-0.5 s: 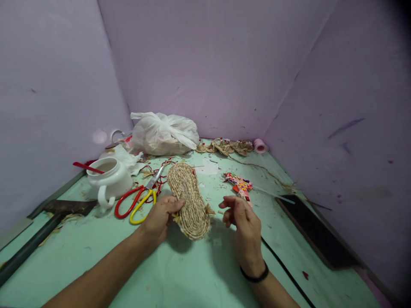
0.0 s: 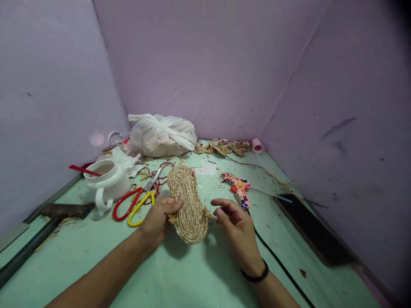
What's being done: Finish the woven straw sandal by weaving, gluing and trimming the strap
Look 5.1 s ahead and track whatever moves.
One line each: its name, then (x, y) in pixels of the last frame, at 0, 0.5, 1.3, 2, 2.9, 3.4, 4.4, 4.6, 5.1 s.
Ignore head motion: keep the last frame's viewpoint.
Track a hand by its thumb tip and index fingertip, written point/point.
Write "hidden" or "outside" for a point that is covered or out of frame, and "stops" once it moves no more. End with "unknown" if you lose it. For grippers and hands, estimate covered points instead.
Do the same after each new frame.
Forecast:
woven straw sandal: (187, 204) (185, 234) (201, 215) (200, 212) (199, 206) stops
floral hot glue gun: (238, 186) (238, 186) (238, 186) (247, 176) (236, 202) (222, 208) (225, 210) (223, 208) (222, 203)
left hand: (187, 203)/(180, 211) (191, 203)/(199, 227) (185, 208)/(187, 214) (182, 211)/(186, 210) (185, 202)/(182, 201) (185, 202)/(184, 202) (186, 203)/(186, 202) (185, 204)/(186, 203) (185, 207)/(187, 207)
right hand: (216, 208)/(212, 204) (210, 220)/(199, 218) (221, 197)/(219, 185) (239, 193)/(239, 190) (230, 219)/(234, 228) (217, 220)/(215, 213) (219, 224)/(216, 217) (218, 223)/(216, 216) (217, 218)/(218, 219)

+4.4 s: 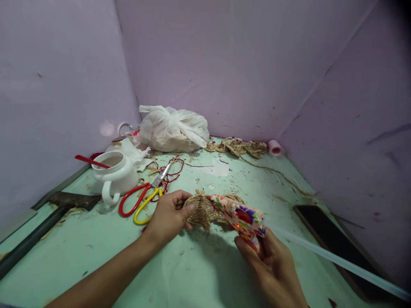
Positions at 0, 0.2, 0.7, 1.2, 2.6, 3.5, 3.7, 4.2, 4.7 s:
woven straw sandal: (211, 211) (211, 212) (212, 215) (212, 214) (199, 177) (242, 177) (239, 180) (246, 170) (207, 187)
floral hot glue gun: (241, 218) (239, 216) (237, 210) (241, 210) (283, 207) (280, 189) (276, 192) (288, 180) (236, 169)
red and yellow handled scissors: (151, 190) (151, 190) (151, 190) (151, 190) (151, 190) (156, 186) (155, 187) (192, 228) (203, 240)
left hand: (197, 206)/(196, 205) (197, 208)/(197, 206) (196, 210)/(198, 210) (196, 209)/(197, 211) (191, 199)/(190, 190) (147, 198)/(150, 191) (145, 203)/(151, 192) (184, 243)/(191, 225) (195, 182)/(182, 152)
right hand: (236, 236)/(232, 226) (235, 235)/(231, 225) (234, 228)/(234, 229) (236, 228)/(236, 227) (255, 223)/(260, 228) (241, 199)/(254, 200) (241, 202)/(250, 201) (252, 196)/(265, 200) (228, 194)/(233, 185)

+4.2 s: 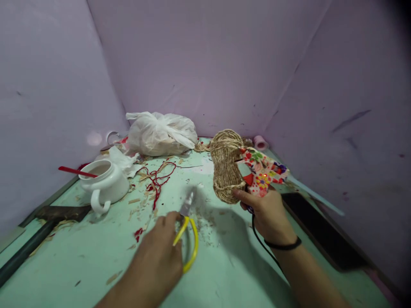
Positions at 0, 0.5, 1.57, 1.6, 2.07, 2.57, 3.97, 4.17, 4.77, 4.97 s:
woven straw sandal: (227, 166) (193, 186) (180, 189) (180, 189) (180, 190) (187, 182) (188, 188) (192, 189) (194, 190) (190, 190)
floral hot glue gun: (264, 172) (221, 167) (211, 176) (211, 176) (212, 177) (221, 172) stops
red and yellow handled scissors: (182, 227) (194, 233) stops
left hand: (174, 242)/(181, 224) (181, 183)/(169, 155) (166, 181)/(167, 177) (167, 180)/(167, 178) (166, 180)/(167, 179) (144, 170)/(149, 170) (182, 192)/(182, 187) (186, 193)/(185, 192) (186, 195)/(184, 192) (182, 192)/(178, 193)
right hand: (233, 190)/(246, 192) (213, 190)/(217, 181) (204, 196)/(202, 188) (204, 196)/(202, 187) (204, 196)/(203, 189) (207, 192)/(209, 186) (208, 192)/(209, 186) (206, 190)/(207, 182) (206, 191)/(209, 187) (206, 192)/(209, 186)

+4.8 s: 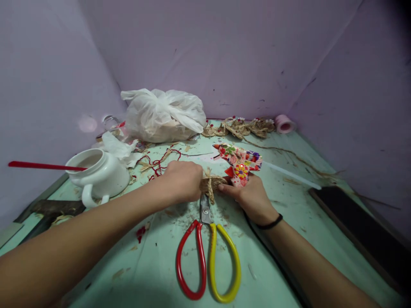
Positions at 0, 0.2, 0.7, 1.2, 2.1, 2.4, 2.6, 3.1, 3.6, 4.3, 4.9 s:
woven straw sandal: (203, 184) (198, 184) (202, 186) (202, 185) (210, 169) (205, 184) (203, 195) (205, 198) (201, 197) (199, 185) (184, 177)
floral hot glue gun: (240, 162) (239, 162) (238, 164) (237, 164) (257, 160) (248, 162) (238, 168) (245, 180) (238, 183) (266, 177) (279, 175)
left hand: (194, 189)/(191, 185) (189, 187)/(184, 187) (192, 190)/(190, 185) (193, 190)/(192, 185) (200, 162)/(203, 153) (189, 198)/(198, 177) (195, 210)/(205, 193) (198, 208)/(204, 201) (198, 207)/(205, 200) (175, 178)/(168, 198) (192, 186)/(179, 190)
right hand: (219, 185)/(222, 180) (218, 186)/(222, 179) (219, 189)/(226, 186) (219, 189)/(223, 185) (227, 178)/(233, 174) (226, 186)/(235, 184) (220, 193)/(232, 191) (224, 209)/(224, 191) (221, 208)/(219, 192) (230, 194)/(235, 186) (247, 191)/(246, 193)

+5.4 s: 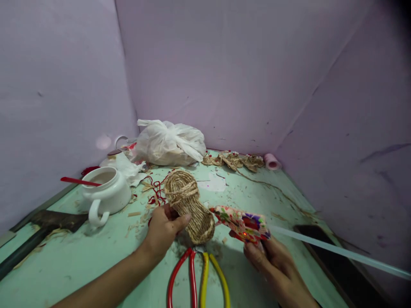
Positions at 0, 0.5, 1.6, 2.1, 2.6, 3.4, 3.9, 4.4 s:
floral hot glue gun: (246, 225) (240, 230) (239, 233) (239, 234) (252, 220) (242, 228) stops
left hand: (196, 216)/(190, 213) (197, 219)/(193, 218) (195, 219)/(194, 215) (194, 219)/(191, 217) (187, 208)/(175, 215) (192, 211)/(177, 217) (194, 213)/(180, 220) (192, 212)/(177, 218)
right hand: (246, 243)/(241, 241) (242, 248)/(229, 230) (242, 250)/(236, 249) (243, 252)/(240, 253) (253, 238)/(262, 256) (244, 245)/(239, 246) (241, 245)/(245, 259) (242, 245)/(239, 248)

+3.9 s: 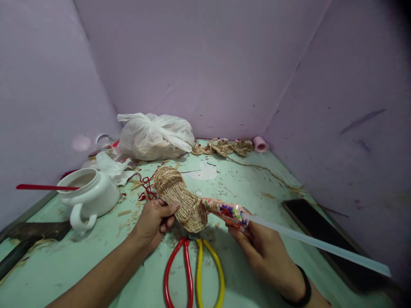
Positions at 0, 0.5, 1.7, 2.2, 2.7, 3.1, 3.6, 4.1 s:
woven straw sandal: (180, 199) (179, 198) (162, 209) (157, 216) (155, 231) (157, 230) (157, 227) (148, 213)
floral hot glue gun: (231, 215) (233, 214) (228, 239) (224, 236) (208, 258) (208, 257) (207, 258) (222, 238)
left hand: (183, 205)/(170, 213) (181, 203)/(166, 211) (165, 197)/(167, 206) (159, 199)/(163, 213) (157, 207)/(166, 229) (157, 219)/(169, 227) (161, 215)/(169, 224) (144, 204)/(157, 210)
right hand: (231, 228)/(236, 240) (232, 228)/(230, 231) (232, 259)/(218, 242) (229, 257)/(216, 244) (218, 276)/(197, 256) (219, 275)/(195, 254) (218, 273)/(194, 256) (228, 257)/(217, 238)

